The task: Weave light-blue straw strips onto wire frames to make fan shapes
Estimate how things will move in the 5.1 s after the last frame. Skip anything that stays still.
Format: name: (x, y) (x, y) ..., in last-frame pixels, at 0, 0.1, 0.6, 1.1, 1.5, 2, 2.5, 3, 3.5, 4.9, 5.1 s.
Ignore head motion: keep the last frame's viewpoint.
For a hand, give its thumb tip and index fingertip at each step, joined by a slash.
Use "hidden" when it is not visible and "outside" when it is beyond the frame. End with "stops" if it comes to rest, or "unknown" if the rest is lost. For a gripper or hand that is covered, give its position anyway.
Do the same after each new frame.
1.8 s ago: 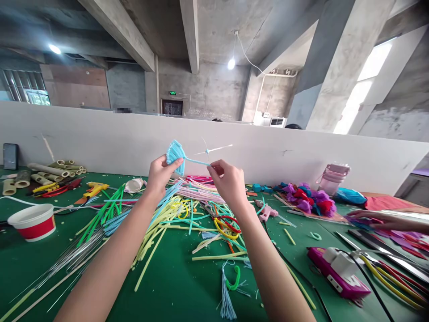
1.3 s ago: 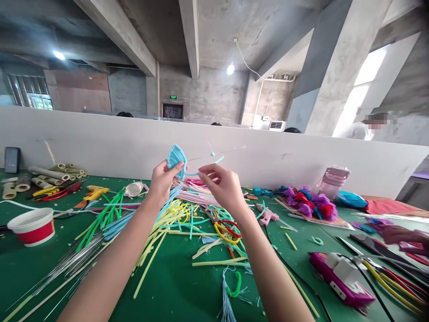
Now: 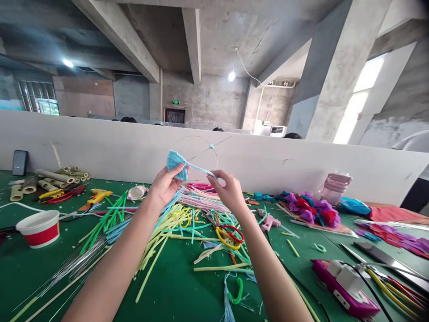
wire fan frame with light-blue weaving: (178, 164) (176, 162) (178, 165) (184, 170) (182, 169) (192, 176) (175, 166) (184, 171) stops
light-blue straw strip: (202, 170) (200, 168) hidden hidden hidden hidden (205, 174) (233, 177) (206, 152) (212, 153) (213, 154)
left hand: (185, 164)/(183, 163) (184, 163)/(182, 162) (187, 163)/(182, 162) (196, 167)/(195, 167) (194, 165)/(193, 167) (202, 176)/(202, 175) (189, 163)/(185, 165) (198, 168)/(194, 169) (198, 168)/(194, 170) (199, 169)/(196, 166) (199, 170)/(196, 167)
right hand: (212, 178)/(209, 175) (208, 180)/(204, 184) (194, 184)/(195, 178) (205, 176)/(203, 179) (201, 179)/(199, 180) (202, 178)/(202, 183) (215, 182)/(207, 175) (207, 181)/(204, 176) (205, 175)/(202, 177) (204, 175)/(203, 181) (207, 172)/(205, 179)

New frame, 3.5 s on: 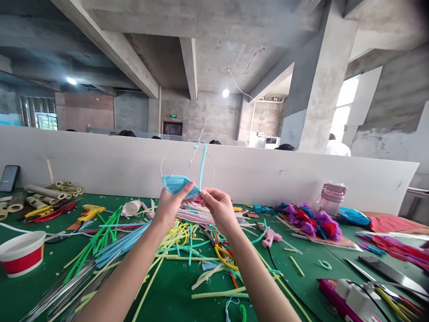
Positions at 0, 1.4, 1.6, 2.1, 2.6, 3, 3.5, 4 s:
light-blue straw strip: (202, 167) (208, 168) (209, 168) (217, 175) (211, 165) stops
right hand: (201, 190)/(199, 192) (201, 190)/(200, 196) (203, 187)/(202, 194) (203, 191)/(205, 200) (205, 190)/(205, 193) stops

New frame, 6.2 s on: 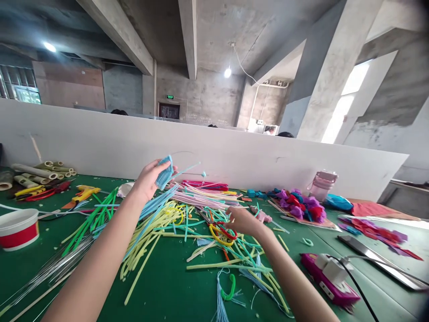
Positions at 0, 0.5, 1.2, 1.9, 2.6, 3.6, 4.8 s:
wire fan frame with light-blue weaving: (165, 173) (172, 183) (172, 186) (170, 187) (170, 186) (173, 187) (169, 187)
scissors with red and yellow handles: (221, 232) (218, 215) (220, 184) (213, 188) (215, 180) (219, 224) (222, 240)
left hand: (173, 163)/(171, 162) (184, 178)/(186, 171) (182, 173)/(186, 173) (182, 173)/(185, 172) (181, 172)/(183, 172) (185, 181)/(186, 181) (185, 178)/(183, 179)
right hand: (227, 225)/(226, 217) (218, 220)/(215, 215) (210, 200)/(220, 177) (216, 193)/(215, 178) (217, 183)/(215, 177) (209, 225)/(220, 225) (185, 182)/(189, 187)

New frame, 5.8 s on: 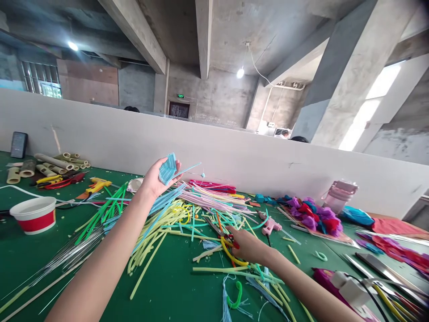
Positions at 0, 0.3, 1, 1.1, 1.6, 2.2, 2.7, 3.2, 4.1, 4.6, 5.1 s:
wire fan frame with light-blue weaving: (168, 169) (165, 168) (165, 161) (166, 160) (167, 161) (175, 164) (175, 166) (174, 167) (180, 172) (181, 175) (171, 171)
scissors with red and yellow handles: (230, 248) (239, 234) (203, 208) (200, 204) (200, 202) (200, 202) (196, 203) (196, 203) (200, 211) (201, 215) (229, 194)
light-blue straw strip: (189, 168) (185, 165) (186, 160) (188, 159) (189, 159) (197, 165) (197, 167) (197, 171) (199, 177) (193, 177) (182, 243)
left hand: (168, 159)/(172, 158) (164, 158)/(168, 156) (156, 148)/(167, 149) (157, 147)/(169, 146) (158, 146)/(172, 145) (164, 148)/(181, 150) (166, 153)/(181, 156) (167, 155)/(179, 156) (171, 161)/(183, 162) (173, 164)/(184, 166) (169, 155)/(171, 155)
right hand: (235, 252)/(226, 232) (235, 236)/(234, 231) (194, 219)/(202, 200) (191, 217)/(199, 199) (191, 215)/(202, 195) (190, 215)/(203, 192) (189, 214)/(198, 197) (191, 214)/(198, 199) (195, 213)/(203, 213) (193, 213)/(202, 215) (215, 196)/(228, 195)

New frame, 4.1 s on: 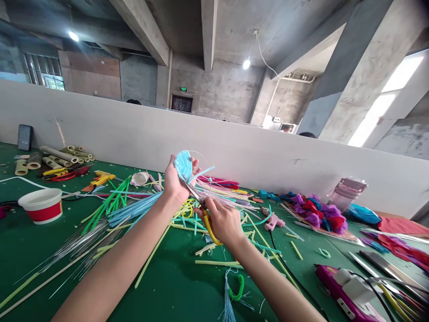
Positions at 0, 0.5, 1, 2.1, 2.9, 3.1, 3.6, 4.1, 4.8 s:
wire fan frame with light-blue weaving: (184, 166) (184, 169) (174, 165) (177, 152) (189, 152) (189, 153) (196, 155) (190, 156) (162, 157)
scissors with red and yellow handles: (203, 206) (204, 210) (233, 189) (239, 237) stops
light-blue straw strip: (203, 172) (196, 171) (185, 237) stops
left hand: (174, 155)/(186, 156) (176, 158)/(187, 160) (172, 148)/(174, 148) (165, 139)/(165, 135) (178, 142)/(174, 139) (179, 143)/(175, 140) (186, 145)/(182, 141) (176, 140)/(176, 144) (158, 135)/(159, 140)
right hand: (199, 207)/(206, 207) (196, 208)/(205, 210) (218, 191)/(232, 190) (191, 167)/(187, 171) (206, 167)/(202, 171) (208, 166)/(206, 169) (216, 168)/(214, 172) (220, 169)/(220, 161) (222, 174)/(223, 160)

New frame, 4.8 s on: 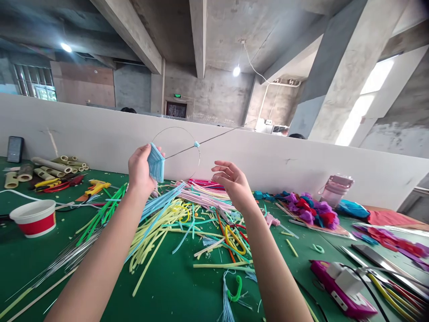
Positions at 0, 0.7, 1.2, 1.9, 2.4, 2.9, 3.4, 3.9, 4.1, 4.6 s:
wire fan frame with light-blue weaving: (157, 164) (172, 201) (192, 201) (214, 205) (208, 199) (206, 188) (207, 188) (206, 187) (203, 190) (201, 191)
left hand: (153, 143)/(153, 147) (196, 194)/(193, 197) (194, 183)/(191, 192) (191, 234)/(187, 226) (207, 201)/(205, 202) (204, 195)/(202, 193) (200, 198)/(200, 189) (192, 187)/(189, 185) stops
right hand: (215, 177)/(216, 164) (201, 189)/(201, 179) (199, 196)/(199, 195) (219, 200)/(219, 199) (208, 193)/(206, 194) (213, 187)/(211, 184) (213, 191)/(215, 191) (215, 189)/(215, 191) (215, 188)/(211, 191) (212, 198)/(209, 192)

